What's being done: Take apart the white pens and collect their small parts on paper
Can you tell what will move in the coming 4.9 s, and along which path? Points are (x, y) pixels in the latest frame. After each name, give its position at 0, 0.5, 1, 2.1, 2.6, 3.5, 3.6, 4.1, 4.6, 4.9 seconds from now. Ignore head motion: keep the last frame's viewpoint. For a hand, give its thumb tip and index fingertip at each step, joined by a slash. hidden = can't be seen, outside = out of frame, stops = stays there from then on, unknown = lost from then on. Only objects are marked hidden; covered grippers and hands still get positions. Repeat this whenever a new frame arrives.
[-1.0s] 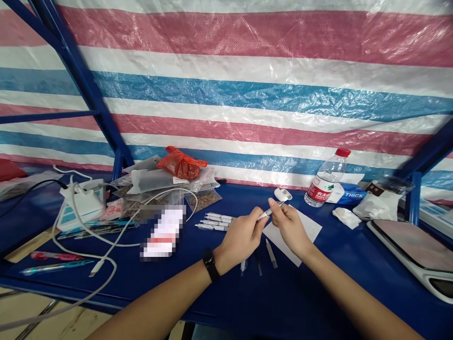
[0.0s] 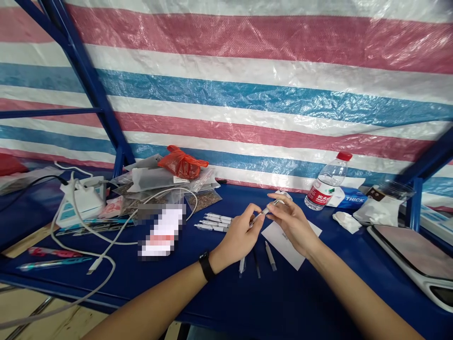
white pen (barrel): (259, 216) (258, 221) (256, 219) (256, 222) (252, 218) (244, 203) (244, 203) (253, 220) (239, 255) (239, 253)
grey pen grip section: (270, 207) (274, 209) (272, 209) (280, 214) (299, 216) (269, 240) (267, 254) (257, 258) stops
black ink refill: hidden hidden hidden (271, 214) (264, 213) (260, 197) (258, 198) (271, 216) (268, 257) (261, 271)
small metal spring: hidden hidden hidden hidden (294, 220) (289, 228) (289, 229) (286, 234) hidden hidden
left hand: (264, 215)/(260, 220) (267, 219)/(265, 223) (265, 217)/(263, 223) (266, 218)/(266, 224) (259, 218)/(260, 224) (249, 203)/(248, 202) (248, 203)/(247, 202) (256, 220)/(254, 225) (251, 234)/(243, 234) (237, 233)/(236, 231)
right hand: (269, 206)/(267, 195) (268, 211)/(268, 192) (269, 211)/(267, 196) (277, 205)/(275, 206) (286, 213)/(292, 216) (258, 253)/(270, 247) (254, 246)/(263, 245) (279, 200)/(277, 205) (256, 228)/(272, 242) (263, 244)/(280, 253)

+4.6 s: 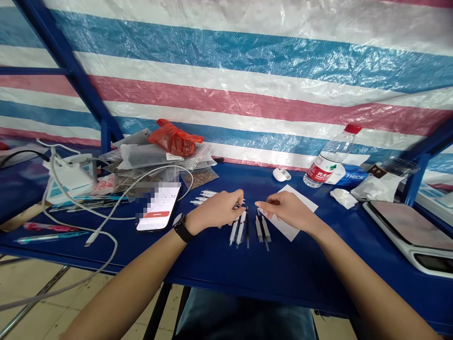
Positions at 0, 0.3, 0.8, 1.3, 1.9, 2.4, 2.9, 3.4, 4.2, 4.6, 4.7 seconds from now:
white pen (barrel): (234, 229) (230, 242) stops
white pen (barrel): hidden hidden (224, 202) (224, 185) (262, 194) (264, 210) (263, 197) (257, 194) (253, 197) stops
grey pen grip section: hidden hidden (233, 205) (230, 180) (273, 188) (275, 197) (275, 187) (268, 184) (270, 187) stops
black ink refill: (263, 230) (254, 242) stops
left hand: (246, 209)/(238, 209) (233, 208)/(232, 206) (214, 208)/(218, 203) (218, 190)/(216, 193) (261, 196)/(253, 205) (270, 198)/(266, 218) (266, 200)/(255, 213) (260, 190)/(254, 206) (261, 196)/(260, 200) stops
right hand: (251, 203)/(267, 217) (259, 218)/(275, 226) (254, 217)/(268, 226) (257, 211)/(270, 219) (262, 181)/(277, 205) (271, 185)/(285, 203) (266, 180)/(274, 201) (266, 181)/(268, 192) (264, 189)/(264, 165) (266, 189)/(267, 163) (266, 186)/(265, 170)

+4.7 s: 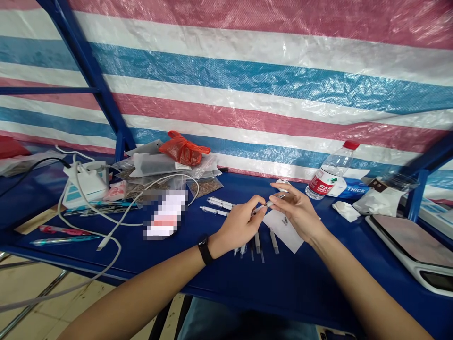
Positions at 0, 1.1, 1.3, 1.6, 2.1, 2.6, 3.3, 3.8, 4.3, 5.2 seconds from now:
white pen (barrel): (258, 209) (255, 215) (255, 215) (236, 194) (206, 162) (210, 165) (217, 169) (231, 177) (234, 180) (240, 186)
grey pen grip section: (276, 199) (296, 191) (299, 204) (297, 206) (294, 210) (291, 214) (291, 214) (291, 214) (295, 214) (276, 226)
black ink refill: hidden (275, 202) (273, 202) (249, 182) (213, 153) (217, 157) (224, 161) (240, 171) (243, 174) (249, 179)
small metal spring: hidden hidden hidden hidden hidden hidden (246, 209) (284, 201) (285, 218) (285, 218)
left hand: (266, 209)/(265, 212) (267, 208)/(269, 217) (266, 208)/(268, 214) (246, 184)/(249, 188) (208, 162)/(210, 161) (211, 165)/(214, 167) (219, 169)/(221, 171) (232, 178)/(235, 177) (241, 185)/(243, 186) (243, 187)/(243, 191)
right hand: (270, 197)/(269, 182) (296, 185)/(297, 173) (290, 196)/(291, 188) (283, 202)/(284, 201) (235, 183)/(235, 176) (247, 186)/(239, 187) (251, 210)/(243, 213) (288, 205)/(285, 205) (292, 205)/(294, 212) (272, 220)/(275, 219)

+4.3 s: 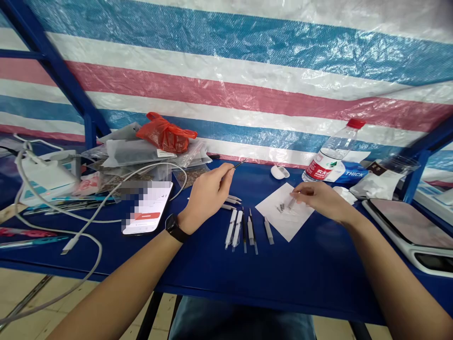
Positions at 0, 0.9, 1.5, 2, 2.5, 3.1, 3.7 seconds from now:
white pen (barrel): (224, 167) (231, 174) (227, 172) (227, 171) (249, 197) (247, 200) (245, 202)
grey pen grip section: (268, 230) (268, 230) (268, 230) (254, 225) (245, 229) stops
grey pen grip section: (292, 202) (271, 217) (246, 230) stops
black ink refill: (234, 159) (241, 165) (238, 163) (239, 163) (261, 189) (299, 211) (263, 220)
left hand: (231, 172)/(234, 174) (234, 174)/(235, 179) (232, 172)/(233, 178) (231, 173)/(232, 176) (258, 198)/(256, 206) (273, 231)/(266, 233) (252, 204)/(250, 210)
right hand: (288, 193)/(291, 200) (267, 210)/(270, 209) (263, 205)/(271, 213) (251, 233)/(258, 241) (253, 186)/(257, 195) (281, 194)/(294, 205) (266, 224)/(271, 231)

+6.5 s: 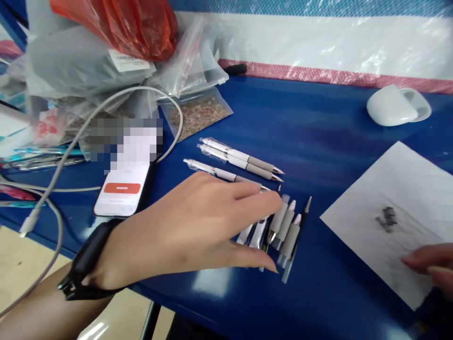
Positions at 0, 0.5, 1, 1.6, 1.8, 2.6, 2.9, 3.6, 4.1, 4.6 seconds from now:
white pen (barrel): (245, 234) (245, 234) (245, 234) (245, 234) (245, 234) (224, 258) (242, 302) hidden hidden hidden
white pen (barrel): hidden (260, 197) (256, 201) hidden hidden (349, 278) (325, 276) (312, 299) stops
white pen with grey grip: (225, 175) (225, 175) (225, 175) (225, 175) (225, 175) (225, 175) (225, 175) (233, 175) (239, 159) (345, 169)
white pen barrel: (259, 233) (259, 233) (259, 233) (259, 233) (259, 233) (241, 244) (260, 269) hidden hidden hidden
black ink refill: (268, 241) (268, 241) (268, 241) (268, 241) (268, 241) (268, 241) (268, 255) hidden hidden hidden
black ink refill: hidden hidden (346, 296) (307, 286) (323, 301) (323, 301) (323, 300) hidden hidden hidden
left hand: (281, 255)/(260, 224) (258, 262)/(270, 210) (262, 269)/(280, 215) unknown

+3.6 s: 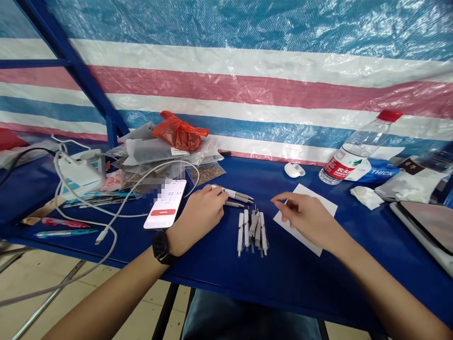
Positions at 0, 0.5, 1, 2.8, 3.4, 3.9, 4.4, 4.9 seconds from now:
white pen with grey grip: (228, 202) (232, 191) (265, 189) (302, 181) (286, 194) (287, 198) (283, 193) (284, 196)
left hand: (216, 203)/(222, 206) (219, 195)/(223, 196) (259, 193)/(263, 192) (294, 215)/(281, 201) (279, 201)/(272, 211) (292, 204)/(282, 217) (285, 199)/(283, 207) (285, 200)/(281, 208)
right hand: (275, 202)/(269, 205) (256, 220)/(251, 222) (267, 189)/(266, 198) (297, 186)/(301, 186) (288, 187)/(293, 202) (292, 192)/(290, 177) (291, 190)/(289, 179) (288, 191)/(287, 180)

